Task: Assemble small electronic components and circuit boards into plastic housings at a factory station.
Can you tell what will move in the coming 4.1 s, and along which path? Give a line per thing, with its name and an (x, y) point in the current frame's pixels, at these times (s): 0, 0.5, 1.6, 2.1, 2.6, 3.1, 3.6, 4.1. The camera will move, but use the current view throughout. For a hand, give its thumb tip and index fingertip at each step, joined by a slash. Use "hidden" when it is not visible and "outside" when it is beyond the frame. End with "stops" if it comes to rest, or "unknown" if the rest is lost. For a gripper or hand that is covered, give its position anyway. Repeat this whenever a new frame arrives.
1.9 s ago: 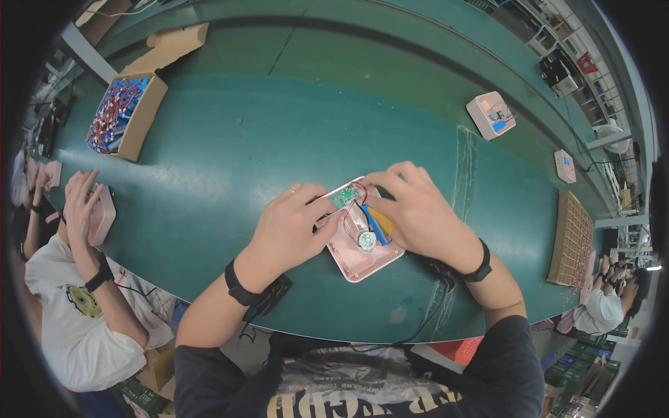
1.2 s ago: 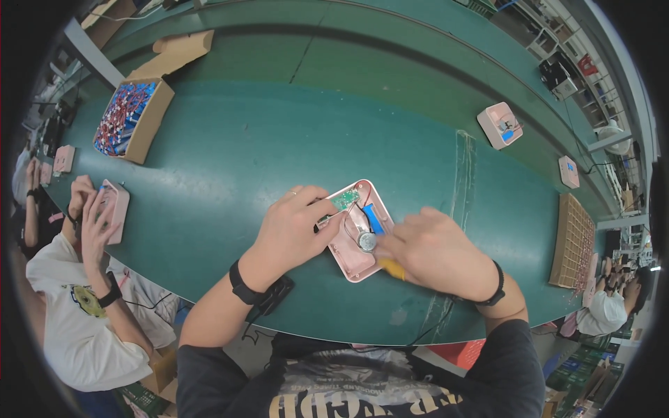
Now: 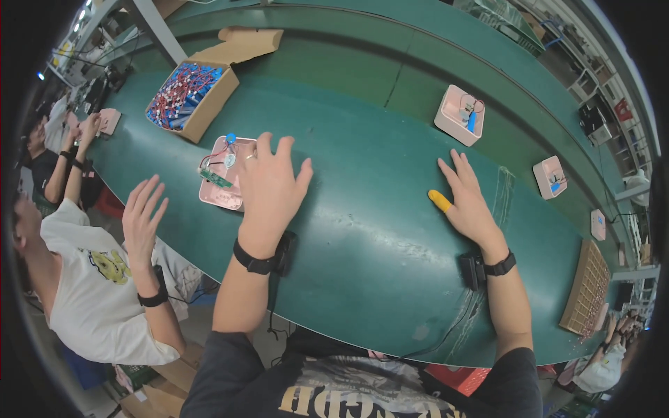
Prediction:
pink plastic housing with electronics: (228, 172) (336, 185) (415, 230) (419, 236) (427, 239) (417, 255) stops
left hand: (304, 163)/(291, 142) (378, 231)/(380, 216) (370, 200)/(372, 181) (380, 215)/(387, 198) (369, 232)/(375, 194) (387, 244)/(391, 218) (389, 245)/(391, 223) (384, 243)/(388, 237)
right hand: (436, 196)/(442, 161) (433, 200)/(434, 165) (429, 197)/(424, 173) (414, 230)/(408, 216) (424, 213)/(426, 203) (419, 235)/(418, 225) (416, 243)/(414, 234) (418, 245)/(411, 234)

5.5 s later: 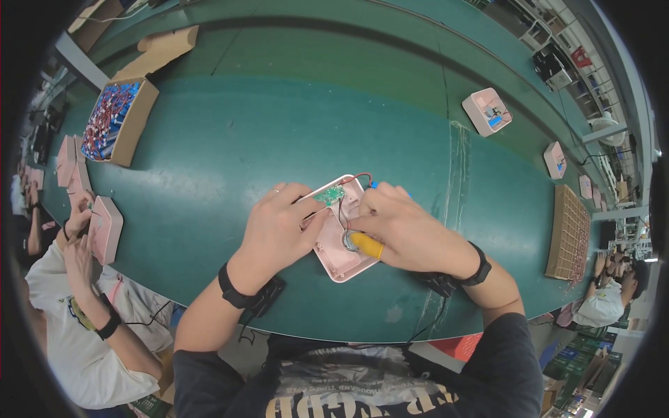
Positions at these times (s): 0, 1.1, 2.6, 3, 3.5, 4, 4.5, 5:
pink plastic housing with electronics: (343, 229) (305, 194) (310, 209) (309, 211) (309, 211) (304, 197) (341, 61) (341, 61)
left hand: (322, 213)/(318, 208) (279, 183)/(278, 174) (294, 197)/(289, 194) (299, 200)/(294, 197) (299, 201)/(296, 197) (293, 190)/(294, 181) (281, 184)/(286, 172) (293, 197)/(295, 185)
right hand: (362, 240)/(353, 228) (349, 215)/(338, 209) (337, 206)/(334, 183) (332, 213)/(328, 191) (345, 211)/(339, 197) (350, 242)/(352, 232) (368, 148)/(367, 125) (356, 149)/(358, 112)

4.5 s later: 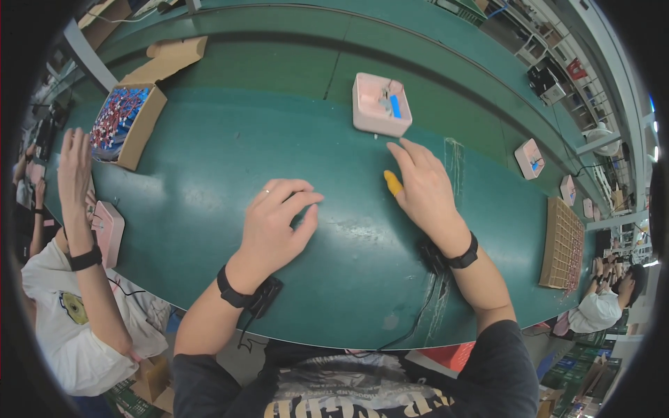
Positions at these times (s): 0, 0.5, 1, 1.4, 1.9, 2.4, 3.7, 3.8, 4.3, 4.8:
left hand: (310, 210)/(316, 197) (319, 222)/(321, 210) (320, 221)/(321, 208) (321, 212)/(322, 205) (286, 175)/(291, 190) (229, 147)/(224, 179) (215, 145)/(216, 168) (215, 145)/(216, 168) unknown
right hand: (393, 174)/(393, 152) (378, 174)/(380, 137) (380, 153)/(384, 118) (386, 147)/(386, 120) (405, 125)/(410, 144) (293, 234)/(299, 247) (231, 279)/(236, 264) (232, 280)/(236, 264) (228, 276)/(235, 260) (227, 260)/(229, 255)

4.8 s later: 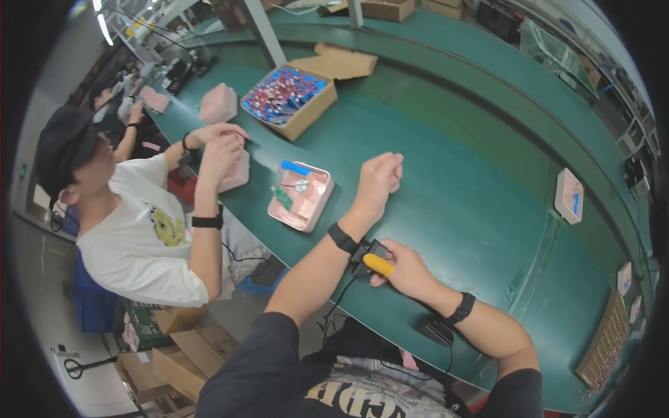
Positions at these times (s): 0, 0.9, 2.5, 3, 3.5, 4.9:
pink plastic housing with electronics: (300, 195) (380, 216) (446, 241) (455, 243) (455, 268) (451, 272)
left hand: (397, 154)/(390, 176) (363, 253)/(368, 241) (448, 226)/(451, 222) (439, 236)/(453, 204) (445, 257)/(462, 222) (444, 243)/(457, 237)
right hand: (368, 259)/(369, 255) (429, 217)/(426, 210) (468, 244)/(467, 233) (481, 234)/(484, 225) (473, 252)/(475, 242) (465, 255)/(464, 244)

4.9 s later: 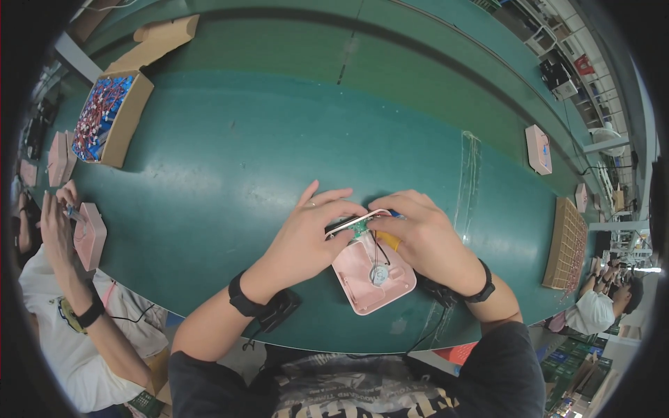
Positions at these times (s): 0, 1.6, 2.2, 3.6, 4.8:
pink plastic housing with electronics: (371, 263) (358, 248) (354, 247) (338, 263) (350, 210)
left hand: (346, 231)/(361, 216) (333, 223)/(337, 211) (330, 222)/(334, 207) (324, 230)/(341, 202) (313, 182)/(328, 167)
right hand: (381, 237)/(374, 224) (379, 237)/(368, 218) (396, 276)/(389, 258) (386, 221)/(368, 218) (374, 211)/(365, 204)

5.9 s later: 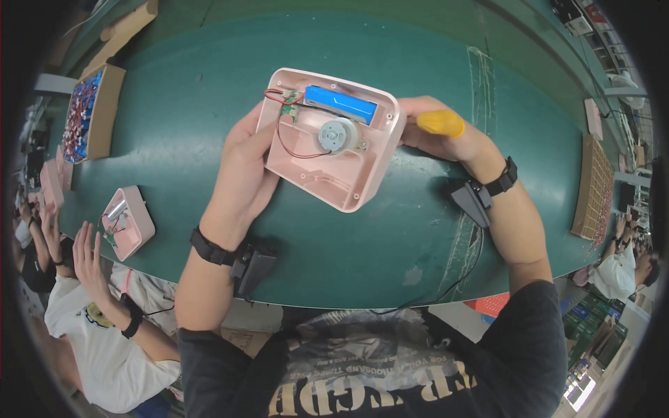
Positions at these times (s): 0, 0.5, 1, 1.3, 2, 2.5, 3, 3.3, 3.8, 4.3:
pink plastic housing with electronics: (330, 139) (336, 133) (339, 134) (340, 134) (339, 136) (338, 140) (332, 130) (340, 126) (406, 20) (430, 8)
pink plastic housing with electronics: (128, 223) (128, 223) (128, 223) (128, 223) (128, 223) (128, 223) (128, 223) (128, 223) (130, 232) (145, 226)
left hand: (280, 118)/(299, 94) (286, 129)/(298, 87) (290, 142)/(305, 87) (290, 142)/(304, 87) (290, 146)/(306, 91) (290, 148)/(306, 90) (290, 126)/(297, 83) (289, 117)/(290, 78) (167, 234)/(153, 224) (166, 250)/(164, 242)

